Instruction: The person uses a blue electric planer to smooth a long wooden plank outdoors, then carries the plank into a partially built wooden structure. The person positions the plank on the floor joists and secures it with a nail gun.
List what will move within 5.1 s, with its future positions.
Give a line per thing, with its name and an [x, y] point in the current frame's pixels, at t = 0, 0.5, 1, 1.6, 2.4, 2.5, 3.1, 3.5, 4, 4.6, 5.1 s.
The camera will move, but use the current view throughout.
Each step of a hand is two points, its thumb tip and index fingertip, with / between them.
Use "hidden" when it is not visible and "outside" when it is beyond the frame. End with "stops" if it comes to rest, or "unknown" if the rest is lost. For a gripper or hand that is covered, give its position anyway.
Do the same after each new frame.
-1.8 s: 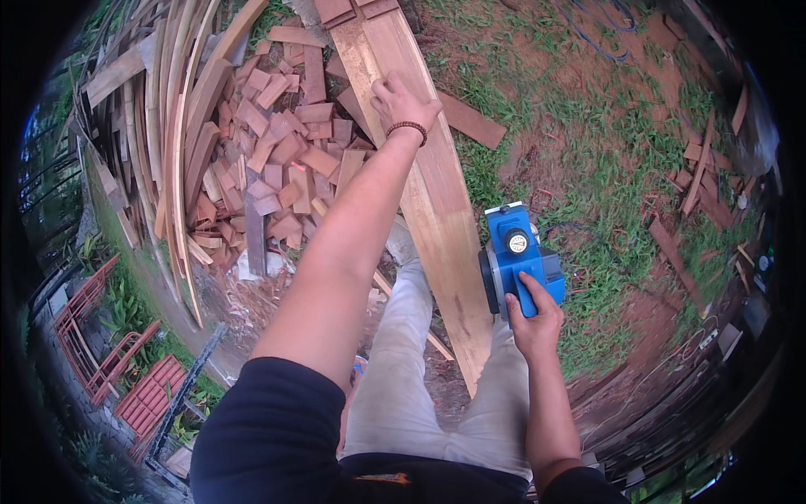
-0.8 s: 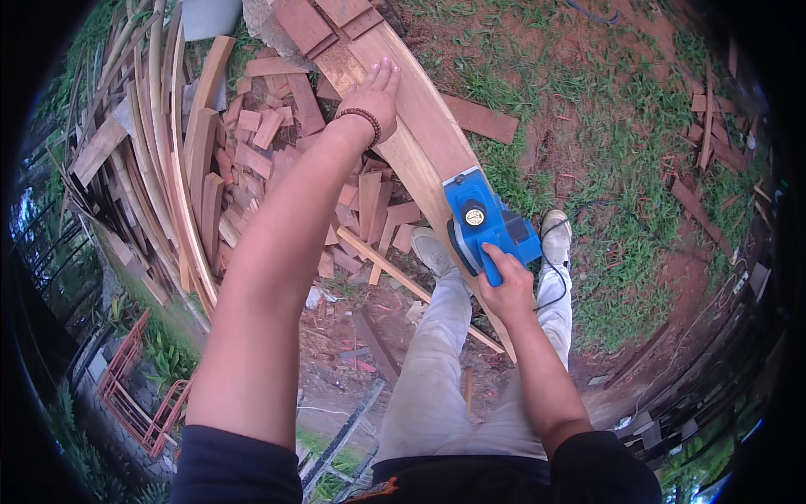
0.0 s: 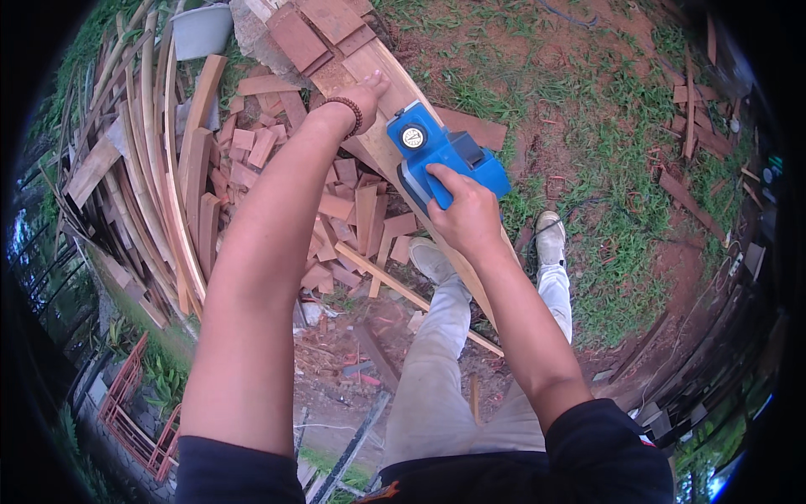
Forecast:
blue electric planer: [438, 161] [492, 238] [456, 188] [404, 126] [491, 262] [481, 249] [394, 147] [419, 140] [619, 251] [553, 287] [580, 288]
short reddish wooden plank: [397, 94] [417, 131] [406, 109] [423, 138] [423, 138] [423, 138] [423, 138] [423, 138] [417, 139] [458, 259] [459, 218]
left hand: [352, 109]/[386, 79] [355, 112]/[379, 78] [358, 115]/[385, 80] [412, 322]/[409, 299] [461, 359]/[457, 349] [461, 359]/[456, 350] [459, 356]/[454, 348] [459, 330]/[446, 318] [475, 196]/[430, 195] [479, 331]/[464, 293] [493, 272]/[455, 276]
right hand: [436, 207]/[436, 174] [485, 278]/[485, 252] [455, 228]/[456, 198] [408, 142]/[409, 115] [503, 275]/[502, 254] [495, 266]/[494, 242] [416, 148]/[413, 121] [440, 127]/[454, 98] [622, 245]/[630, 223] [589, 248]/[596, 214] [618, 265]/[633, 231]

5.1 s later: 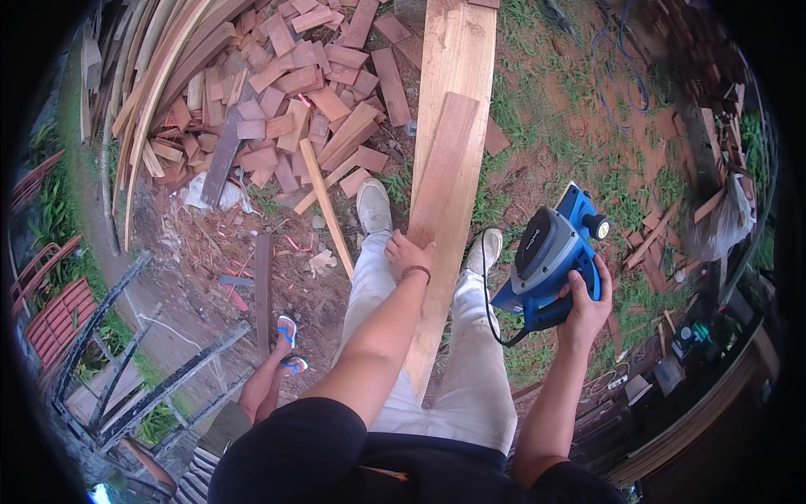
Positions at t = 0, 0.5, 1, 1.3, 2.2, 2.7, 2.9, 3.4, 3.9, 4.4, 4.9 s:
blue electric planer: [552, 258] [522, 253] [468, 234] [466, 227] [524, 168] [469, 49] [468, 46] [462, 27] [462, 52] stops
short reddish wooden plank: [442, 176] [448, 204] [431, 239] [413, 277] [407, 221] [316, 219] [304, 219] [315, 192] [550, 362] [536, 468] [519, 483]
left hand: [432, 247]/[396, 231] [404, 283]/[404, 266] [394, 291]/[400, 283] [399, 300]/[404, 292] [370, 323]/[377, 313] [319, 313]/[326, 302] [312, 312]/[320, 302] [300, 300]/[309, 284] [417, 305]/[425, 282] [566, 433]/[567, 417] [538, 474]/[542, 462]
right hand: [573, 271]/[591, 256] [558, 271]/[567, 252] [506, 242]/[512, 228] [504, 227]/[509, 215] [542, 150]/[551, 139] [473, 35]/[491, 26] [466, 28]/[483, 20] [447, 62]/[500, 51] [586, 402]/[580, 383] [512, 488]/[504, 485] [509, 478]/[511, 478]

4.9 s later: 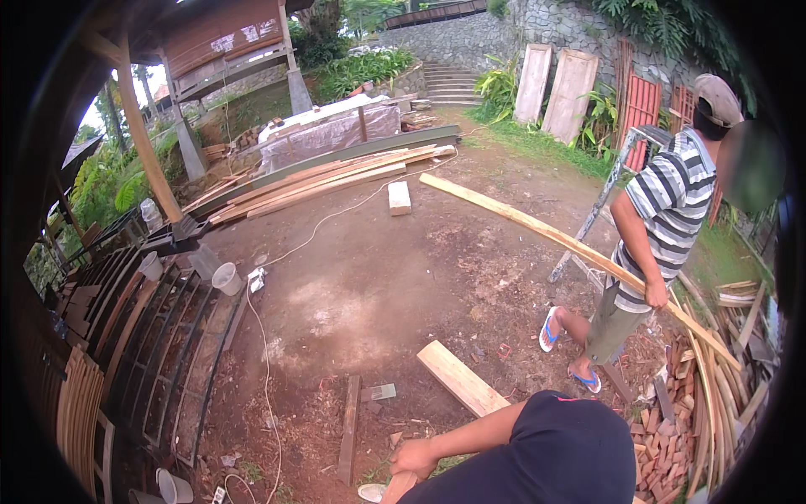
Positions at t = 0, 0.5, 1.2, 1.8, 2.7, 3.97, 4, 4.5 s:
short reddish wooden plank: [401, 486] [347, 421] [205, 329] [149, 319] [99, 302] [72, 267] [72, 267] [59, 255]
left hand: outside [304, 407]/[303, 396] [190, 317]/[192, 323] [140, 319]/[144, 321] [88, 308]/[90, 312] [59, 278]/[64, 272] [59, 278]/[63, 273] [48, 260]/[50, 259]
right hand: [419, 480]/[398, 473] [355, 428]/[351, 410] [247, 348]/[243, 343] [170, 312]/[169, 304] [109, 292]/[114, 294] [83, 259]/[81, 262] [82, 260]/[81, 263] [69, 250]/[70, 254]

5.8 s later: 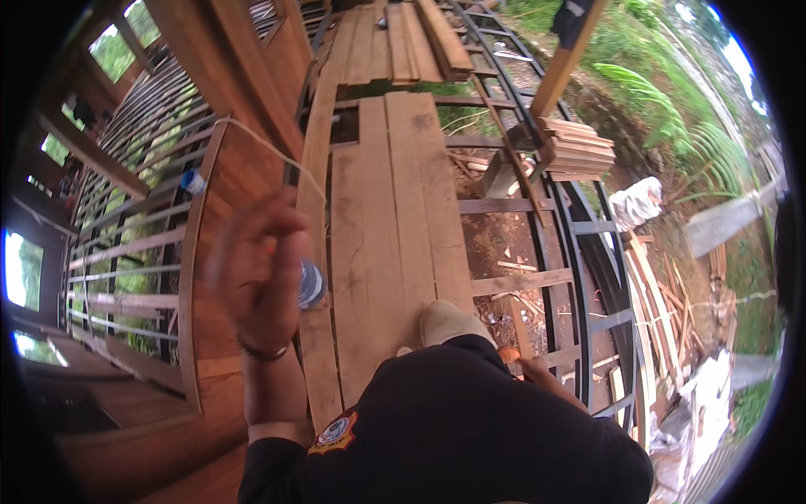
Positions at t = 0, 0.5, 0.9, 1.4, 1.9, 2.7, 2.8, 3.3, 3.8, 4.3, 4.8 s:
short reddish wooden plank: [521, 338] [452, 196] [406, 112] [398, 94] [339, 6] outside outside outside [257, 11] [237, 16] [219, 22]
left hand: [279, 241]/[280, 219] outside unknown
right hand: [506, 356]/[518, 355] [457, 221]/[469, 222] [412, 133]/[426, 132] [395, 104]/[407, 111] [351, 4]/[347, 12] outside outside outside [275, 3]/[272, 6] [272, 11]/[277, 11] [230, 16]/[232, 16]

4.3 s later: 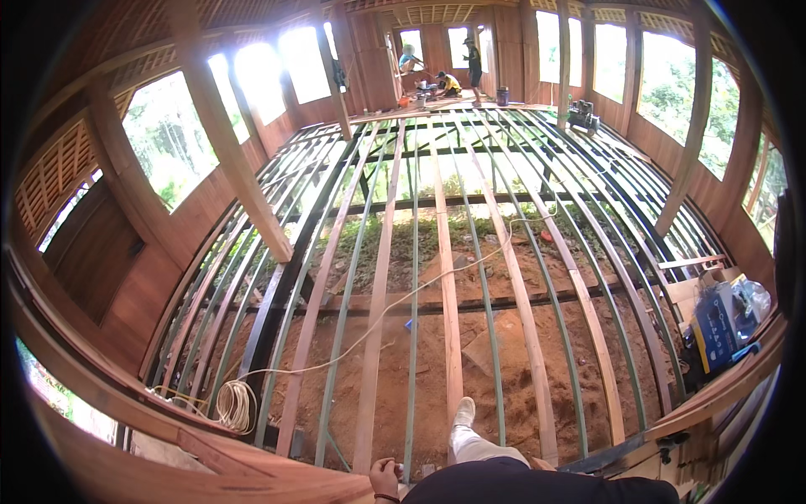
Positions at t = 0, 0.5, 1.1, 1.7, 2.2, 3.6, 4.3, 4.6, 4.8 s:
short reddish wooden plank: [515, 380] [514, 321] [518, 231] [496, 191] [483, 169] [467, 132] [467, 120] [463, 116] [456, 116]
left hand: [388, 459]/[390, 458] [365, 393]/[368, 395] [379, 317]/[379, 319] [370, 200]/[370, 203] [377, 242]/[377, 243] [390, 160]/[390, 161] [395, 137]/[395, 139] stops
right hand: [531, 467]/[550, 465] [519, 357]/[535, 354] [518, 256]/[535, 251] [501, 254]/[511, 263] [482, 180]/[493, 181] [468, 135]/[474, 136] [465, 121]/[472, 123] [461, 118]/[467, 120] [455, 117]/[461, 118]

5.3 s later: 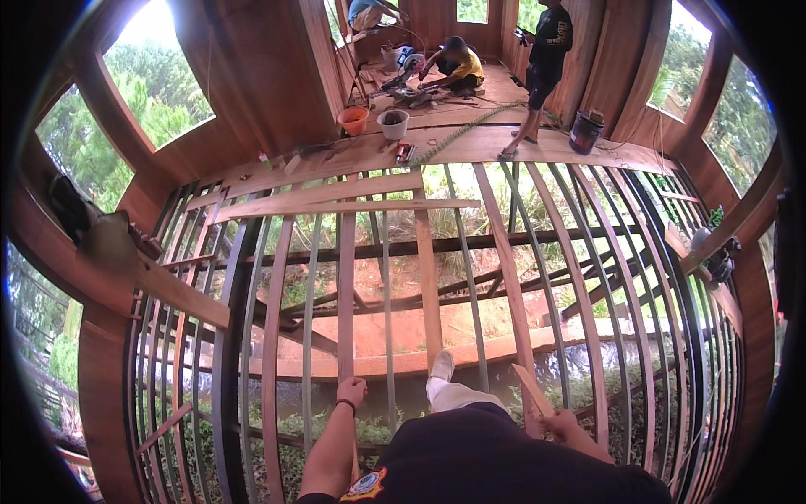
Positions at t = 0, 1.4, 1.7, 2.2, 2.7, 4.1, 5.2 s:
short reddish wooden plank: [534, 393] [513, 170] [479, 86] [385, 126] [345, 114] [289, 132] [294, 157]
left hand: [360, 383]/[362, 384] [349, 241]/[351, 243] [360, 249]/[362, 252] [298, 183]/[299, 186] [279, 128]/[280, 129] [282, 159]/[283, 165] [279, 159]/[279, 164]
right hand: [538, 421]/[550, 421] [528, 174]/[538, 172] [489, 100]/[494, 101] [399, 126]/[406, 124] [361, 111]/[363, 113] [306, 128]/[304, 128] [303, 152]/[302, 153]

